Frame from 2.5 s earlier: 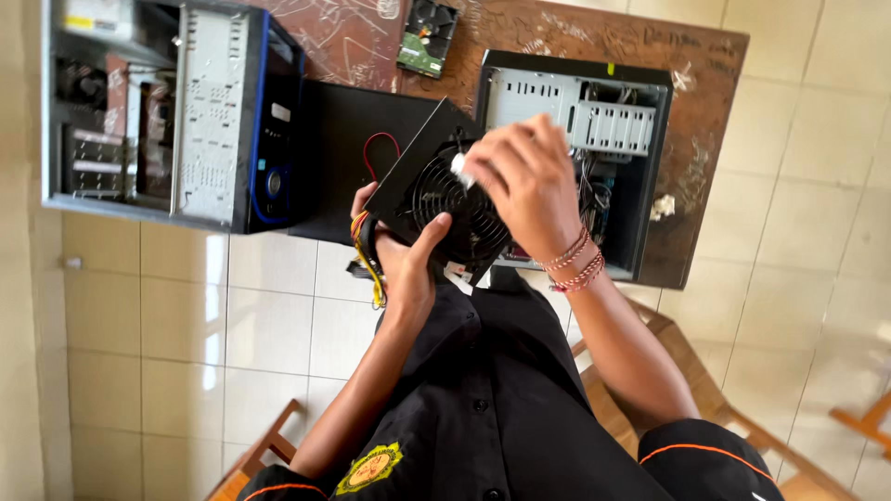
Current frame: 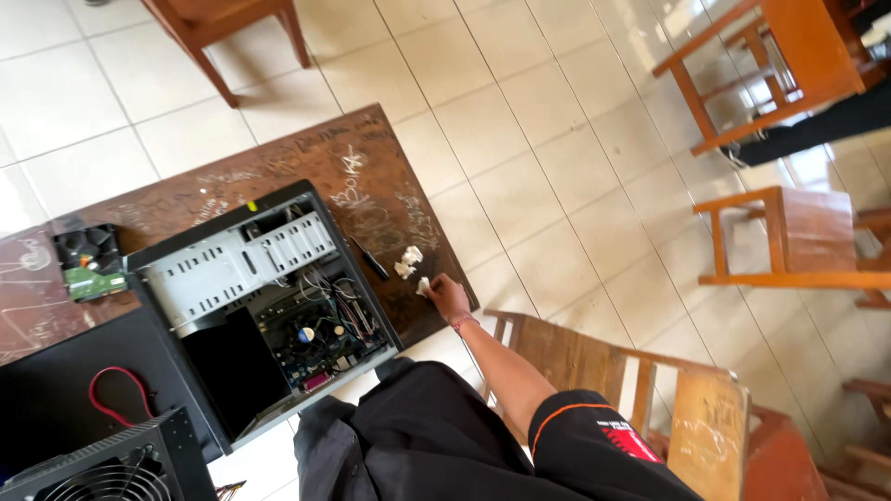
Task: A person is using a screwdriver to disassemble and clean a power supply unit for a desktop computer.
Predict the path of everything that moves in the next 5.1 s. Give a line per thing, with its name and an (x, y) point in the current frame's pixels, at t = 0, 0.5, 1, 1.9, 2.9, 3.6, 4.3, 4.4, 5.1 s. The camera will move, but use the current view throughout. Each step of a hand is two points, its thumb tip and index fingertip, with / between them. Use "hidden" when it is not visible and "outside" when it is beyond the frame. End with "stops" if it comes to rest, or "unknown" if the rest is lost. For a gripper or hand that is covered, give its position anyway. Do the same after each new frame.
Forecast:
black-handled screwdriver: (366, 256) (366, 256) (366, 256) hidden hidden hidden (369, 256) (304, 310) (162, 367)
right hand: (422, 290)/(429, 288) (418, 284)/(428, 280) (433, 262)/(437, 261) (186, 467)/(175, 467) (300, 351)/(290, 354) (375, 272)/(356, 242) (374, 234)/(370, 250) (315, 266)/(314, 282) (164, 377)/(165, 373)

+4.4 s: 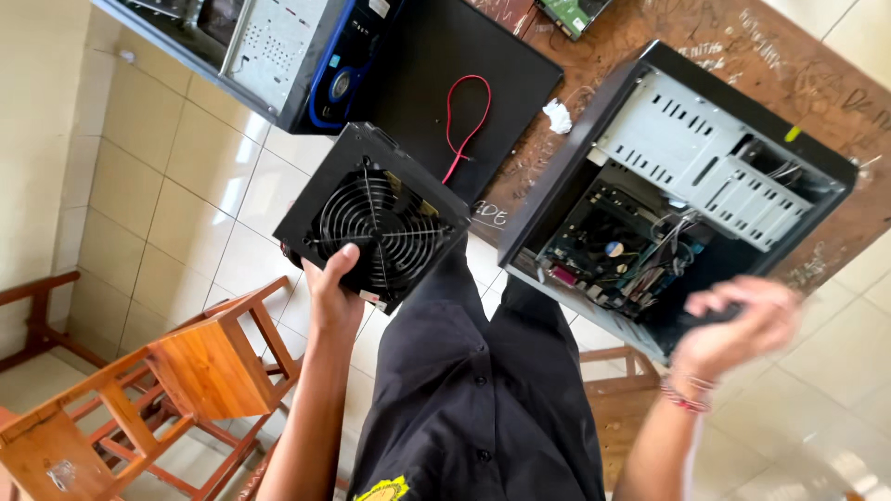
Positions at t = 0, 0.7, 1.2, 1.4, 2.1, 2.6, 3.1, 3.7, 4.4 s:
black power supply unit: (373, 217) (348, 180) (353, 176) (359, 185) (563, 282) (538, 277) (500, 256) (482, 221) (447, 202)
round wire fan grille: (379, 232) (347, 199) (355, 191) (363, 200) (564, 310) (533, 296) (502, 267) (486, 230) (454, 219)
black-handled screwdriver: (724, 312) (508, 137) (520, 137) (589, 189) (803, 415) (792, 414) (720, 352) (611, 295) (521, 261)
left hand: (363, 244)/(331, 210) (329, 197)/(290, 155) (328, 190)/(290, 153) (331, 204)/(282, 153) (549, 323)/(459, 216) (511, 306)/(490, 260) (465, 273)/(464, 236) (448, 235)/(451, 202) (418, 217)/(399, 160)
right hand: (786, 296)/(744, 289) (492, 138)/(499, 139) (499, 123)/(502, 120) (528, 179)/(529, 173) (720, 359)/(725, 366) (727, 355)/(735, 361) (672, 311)/(657, 301) (573, 269)/(573, 282) (498, 227)/(493, 239)

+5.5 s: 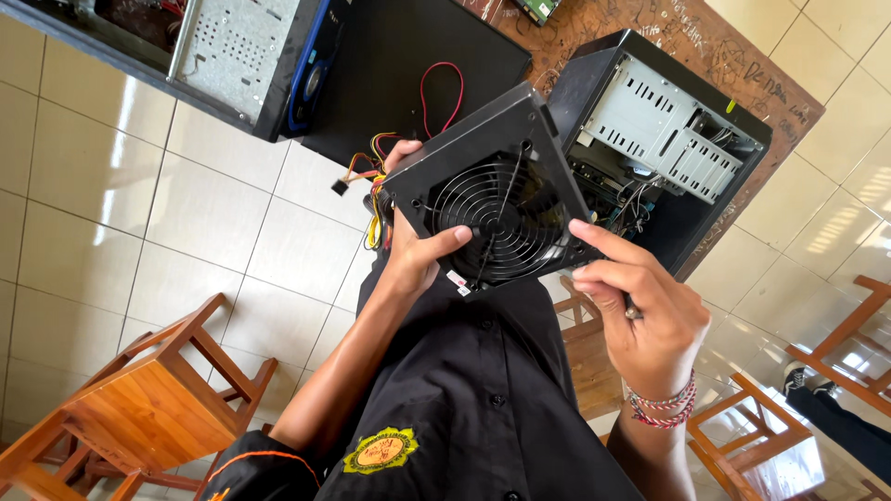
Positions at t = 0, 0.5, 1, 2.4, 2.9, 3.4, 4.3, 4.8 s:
black power supply unit: (487, 192) (494, 202) (477, 218) (485, 228) (494, 243) (512, 255) (499, 252) (498, 242)
round wire fan grille: (497, 223) (503, 226) (483, 230) (491, 257) (509, 273) (527, 282) (514, 274) (509, 261)
black-handled screwdriver: (632, 308) (662, 289) (642, 273) (670, 284) (606, 255) (577, 219) (617, 191) (592, 189)
left hand: (467, 229)/(418, 146) (475, 231)/(418, 154) (468, 217)/(430, 180) (469, 264)/(407, 160) (487, 277)/(425, 175) (505, 287)/(453, 190) (496, 274)/(451, 183) (494, 263)/(451, 175)
right hand: (589, 267)/(584, 274) (618, 239)/(611, 250) (617, 235)/(604, 237) (602, 246)/(608, 244) (578, 212)/(570, 221) (579, 221)/(586, 221) (554, 215)/(575, 185) (548, 203)/(560, 179)

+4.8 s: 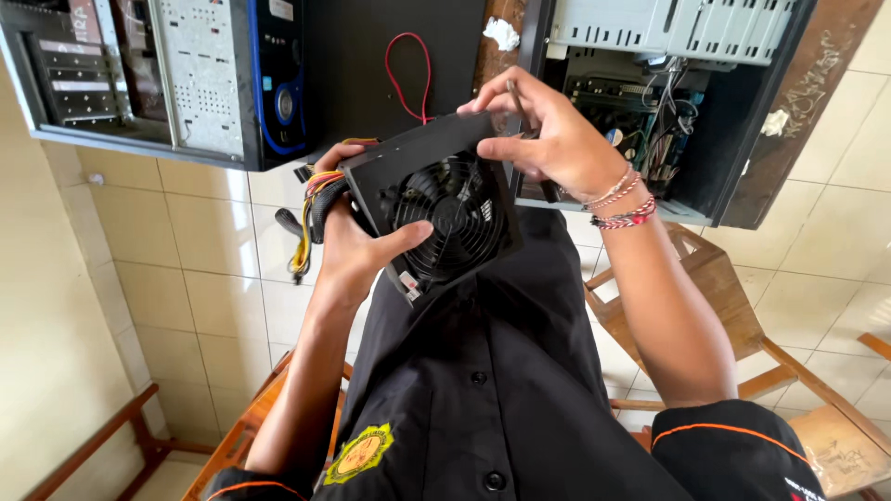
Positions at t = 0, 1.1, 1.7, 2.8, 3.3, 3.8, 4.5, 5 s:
black power supply unit: (432, 203) (428, 189) (403, 188) (390, 190) (402, 194) (414, 208) (431, 215) (435, 212)
round wire fan grille: (448, 218) (447, 214) (432, 209) (420, 204) (427, 209) (434, 218) (448, 231) (453, 227)
black-handled screwdriver: (521, 111) (571, 171) (517, 163) (490, 146) (496, 142) (499, 147) (498, 170) (511, 166)
left hand: (427, 226)/(360, 151) (417, 228)/(350, 147) (407, 225)/(328, 151) (398, 220)/(322, 163) (407, 225)/(329, 166) (412, 228)/(338, 169) (420, 243)/(358, 172) (424, 243)/(356, 171)
right hand: (474, 144)/(485, 113) (550, 191)/(540, 130) (524, 179)/(493, 152) (500, 165)/(496, 146) (493, 156)/(525, 144) (498, 159)/(537, 149) (484, 178)/(550, 197) (503, 165)/(576, 199)

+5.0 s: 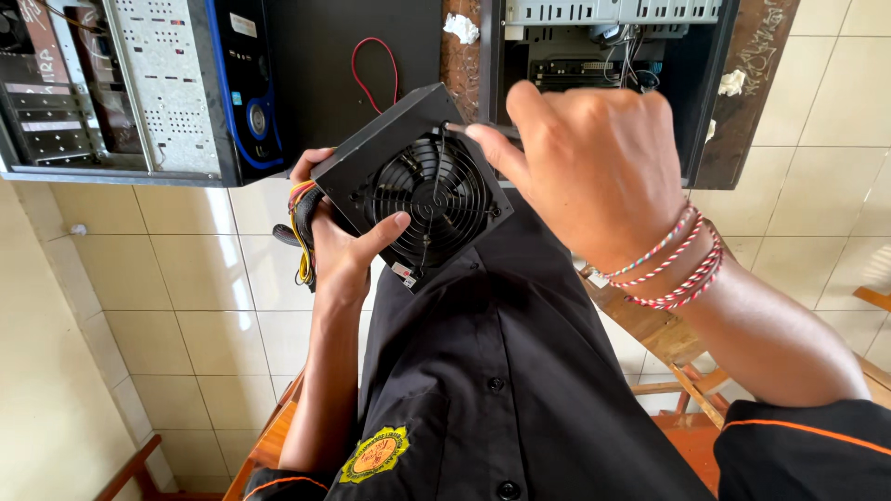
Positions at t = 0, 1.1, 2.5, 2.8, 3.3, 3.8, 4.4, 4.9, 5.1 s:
black power supply unit: (412, 188) (418, 180) (406, 186) (405, 190) (354, 205) (323, 205) (332, 169) (364, 143) (373, 147)
round wire fan grille: (432, 200) (437, 194) (422, 200) (421, 201) (372, 216) (339, 213) (347, 177) (388, 154) (394, 153)
black-handled screwdriver: (480, 129) (521, 116) (417, 116) (416, 130) (460, 24) (417, 81) (419, 88) (423, 100) (450, 100)
left hand: (405, 218)/(329, 156) (410, 207)/(335, 148) (389, 210)/(319, 160) (390, 211)/(321, 158) (339, 229)/(294, 181) (313, 225)/(256, 197) (297, 197)/(245, 171) (340, 169)/(296, 144) (343, 167)/(300, 139)
right hand: (473, 131)/(548, 151) (536, 127)/(538, 113) (428, 116)/(435, 120) (425, 124)/(437, 126) (420, 36)/(440, 39) (423, 97)/(430, 96) (359, 170)/(365, 125) (394, 153)/(427, 105) (412, 145)/(430, 107)

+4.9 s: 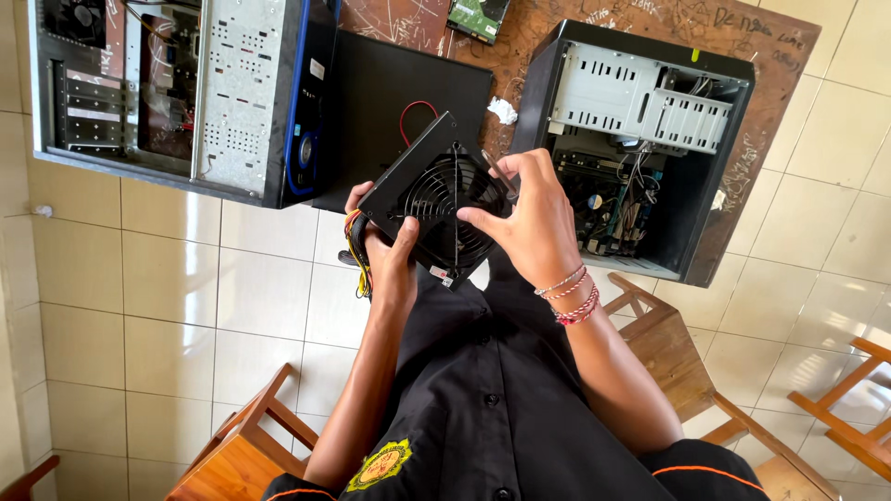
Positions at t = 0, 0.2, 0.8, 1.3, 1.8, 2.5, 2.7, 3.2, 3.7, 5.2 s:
black power supply unit: (434, 198) (443, 203) (464, 203) (471, 213) (468, 224) (485, 231) (485, 229) (489, 230) (492, 241) (498, 245)
round wire fan grille: (454, 212) (464, 212) (546, 324) (532, 299) (528, 309) (520, 321) (521, 318) (514, 313) (545, 310) (530, 332)
black-handled screwdriver: (498, 174) (524, 179) (547, 265) (526, 242) (524, 252) (519, 269) (519, 269) (516, 266) (538, 260) (513, 296)
left hand: (413, 217)/(369, 186) (418, 216)/(374, 183) (435, 221)/(383, 173) (447, 237)/(403, 189) (442, 239)/(402, 196) (464, 248)/(423, 202) (463, 250)/(423, 200) (465, 252)/(428, 205) (472, 255)/(432, 206) (474, 269)/(436, 213)
right hand: (463, 212)/(500, 178) (483, 209)/(504, 181) (518, 259)/(507, 204) (500, 238)/(508, 204) (497, 248)/(511, 226) (505, 247)/(487, 216) (505, 246)/(487, 213) (500, 246)/(512, 212) (540, 229)/(499, 217) (510, 250)/(482, 230)

